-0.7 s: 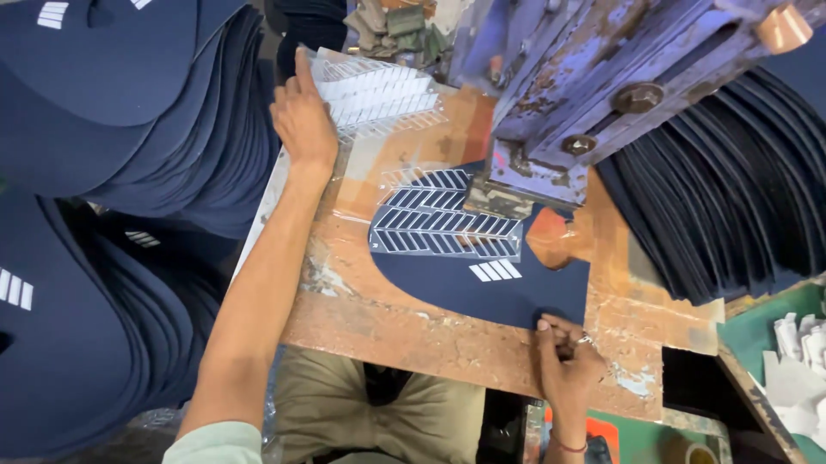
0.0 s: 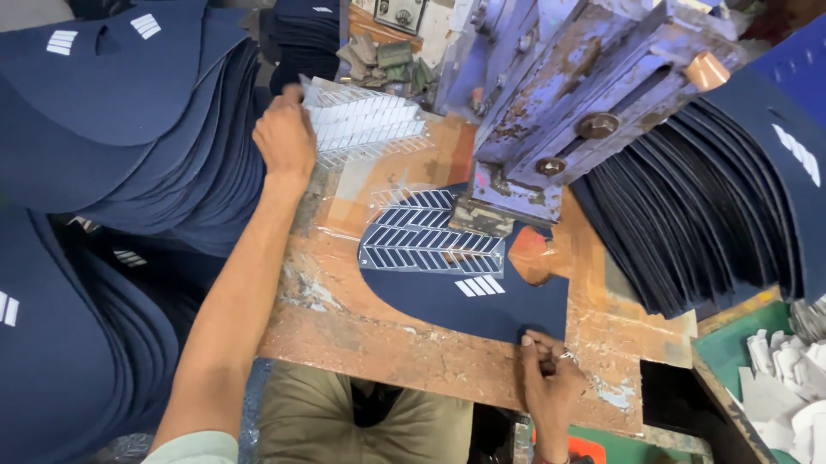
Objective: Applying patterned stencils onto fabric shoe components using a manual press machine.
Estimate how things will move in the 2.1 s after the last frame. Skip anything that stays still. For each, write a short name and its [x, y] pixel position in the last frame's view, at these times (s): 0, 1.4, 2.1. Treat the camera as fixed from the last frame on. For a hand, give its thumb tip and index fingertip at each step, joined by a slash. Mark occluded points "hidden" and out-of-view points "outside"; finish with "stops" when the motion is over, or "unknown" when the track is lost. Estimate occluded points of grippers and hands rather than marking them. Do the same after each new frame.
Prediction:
clear stencil sheet with white stripes: [364, 124] [348, 155] [614, 392]
clear stencil sheet with empty chevron outlines: [430, 241] [430, 241] [440, 260]
left hand: [306, 110]/[303, 96] [276, 190]/[272, 171] [488, 253]/[473, 204]
right hand: [529, 339]/[534, 334] [523, 348]/[534, 333] [713, 408]/[774, 402]

